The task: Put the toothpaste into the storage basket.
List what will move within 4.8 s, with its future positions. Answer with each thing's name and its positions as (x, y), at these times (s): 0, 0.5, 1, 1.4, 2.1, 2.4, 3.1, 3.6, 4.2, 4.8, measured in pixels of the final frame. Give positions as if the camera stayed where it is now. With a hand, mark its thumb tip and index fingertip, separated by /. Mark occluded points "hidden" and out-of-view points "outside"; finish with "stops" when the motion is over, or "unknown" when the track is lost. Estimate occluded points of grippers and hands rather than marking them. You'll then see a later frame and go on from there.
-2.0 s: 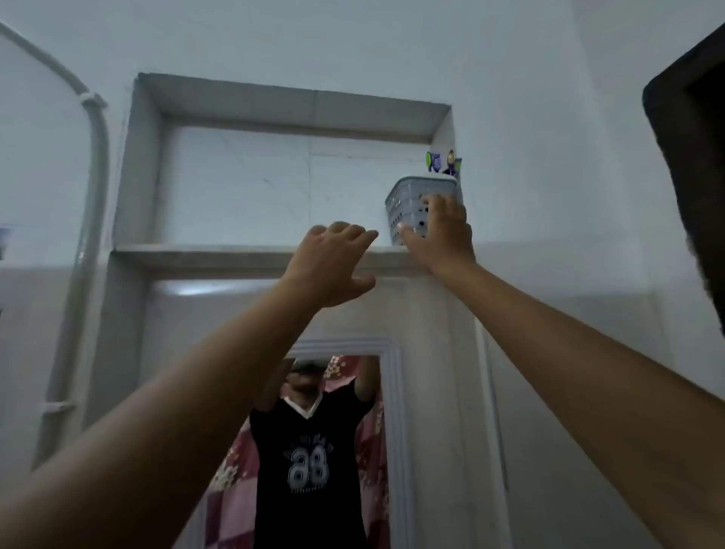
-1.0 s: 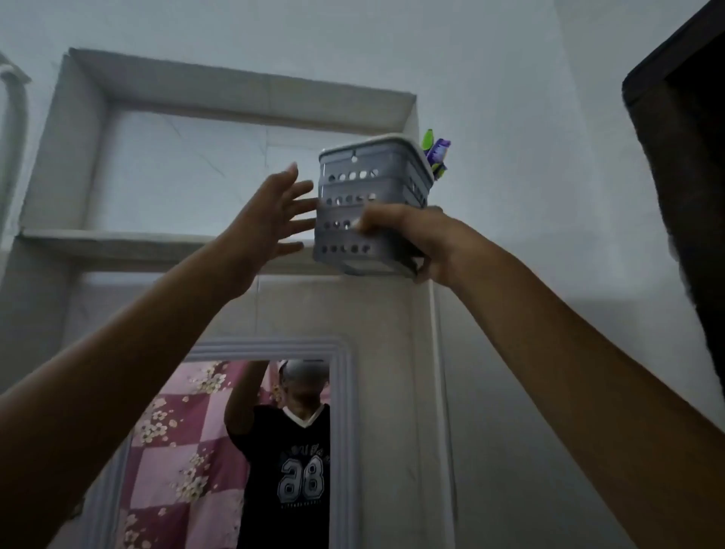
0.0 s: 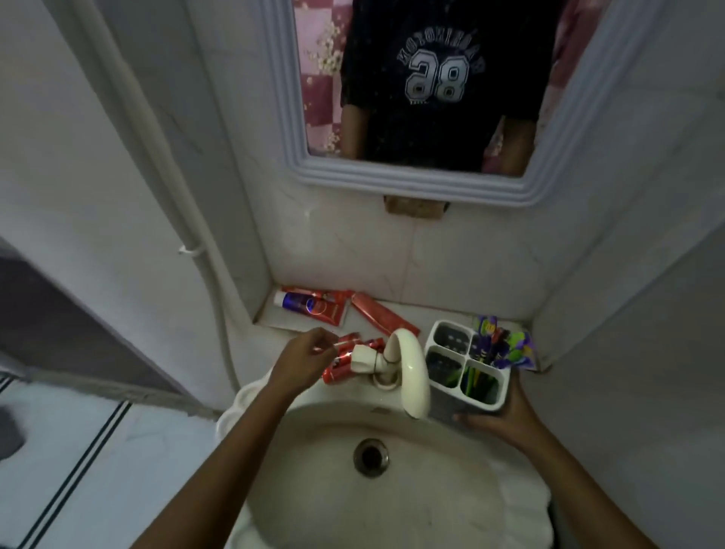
wide red toothpaste tube: (383, 315) (393, 322) (429, 266) (459, 312) (447, 342) (448, 341) (447, 338) (442, 344) stops
red and blue toothpaste tube with white cap: (309, 304) (309, 304) (309, 304) (309, 304) (309, 304) (318, 306) (337, 282) (494, 330) (488, 393) (488, 389)
left hand: (337, 349)/(339, 343) (368, 309)/(384, 295) (438, 293)/(446, 273) (457, 330)/(456, 317) (413, 306)/(416, 294) (300, 320)/(318, 299) (336, 305)/(333, 263) (485, 347)/(493, 306) (386, 300)/(389, 284) (328, 347)/(323, 334)

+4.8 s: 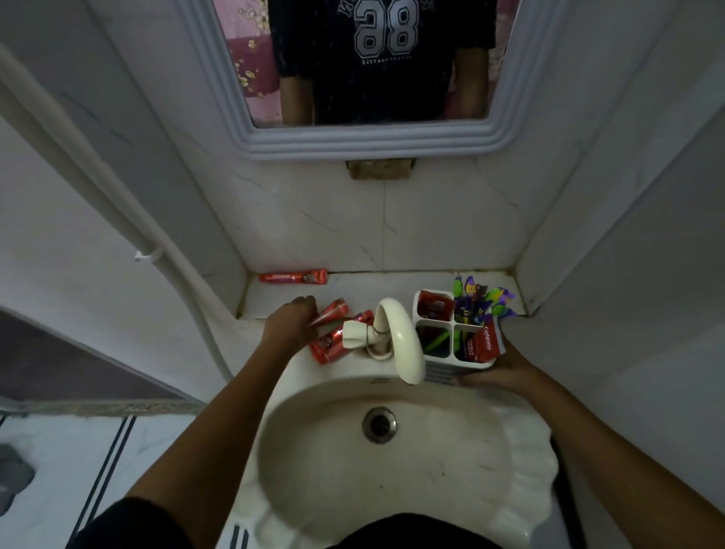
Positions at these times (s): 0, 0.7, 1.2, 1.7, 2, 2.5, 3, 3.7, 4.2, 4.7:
red and blue toothpaste tube with white cap: (483, 342) (486, 341) (463, 341) (460, 337) (460, 340) stops
slim red toothpaste tube: (325, 316) (440, 274) (427, 340) (425, 335) (426, 337) (430, 337) (428, 340) (428, 337) hidden hidden
slim red toothpaste tube: (293, 276) (293, 276) (297, 275) (311, 294) (375, 258) (440, 304) (430, 310) (431, 309) hidden hidden
wide red toothpaste tube: (331, 345) (331, 345) (331, 345) (331, 345) (331, 345) (331, 345) (336, 342) (394, 260) (425, 328) (428, 325)
left hand: (318, 328)/(311, 316) (438, 283)/(440, 259) (312, 289)/(318, 270) (309, 296)/(310, 284) (382, 263)/(375, 251) (439, 293)/(432, 278) (343, 331)/(337, 329) (393, 263)/(392, 254) (428, 279)/(421, 275) (344, 356)/(333, 346)
right hand: (460, 387)/(468, 328) (457, 386)/(469, 322) (457, 380)/(470, 315) (452, 381)/(465, 307) (460, 383)/(470, 315) (455, 380)/(467, 309) stops

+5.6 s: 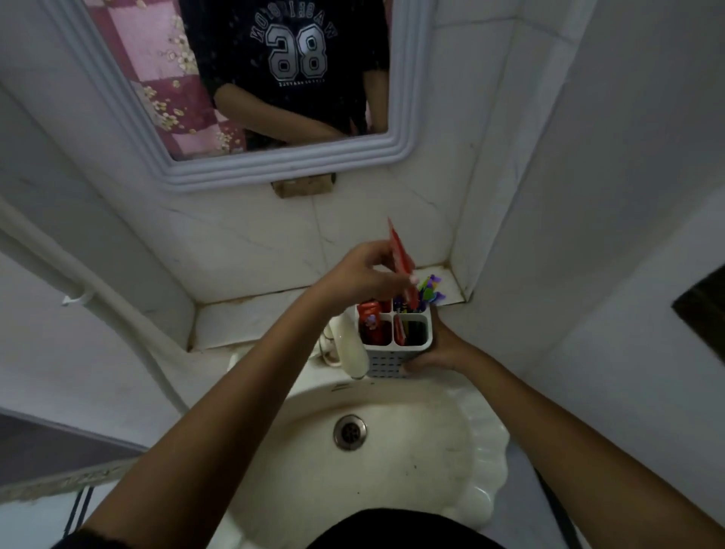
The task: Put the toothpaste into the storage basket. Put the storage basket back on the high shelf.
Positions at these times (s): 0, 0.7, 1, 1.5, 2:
gray perforated storage basket: (394, 332) (414, 297) (466, 121) hidden hidden
wide red toothpaste tube: hidden (406, 244) outside hidden hidden
red and blue toothpaste tube with white cap: (400, 329) (422, 288) (495, 52) hidden hidden
wide red toothpaste tube: (372, 320) (395, 273) outside hidden hidden
small red toothpaste tube: (403, 263) (442, 288) (564, 21) hidden hidden
left hand: (416, 281)/(410, 268) (378, 257)/(378, 269) outside/(434, 46) unknown
right hand: (406, 371)/(416, 299) (414, 336)/(437, 264) (463, 150)/(522, 51) unknown

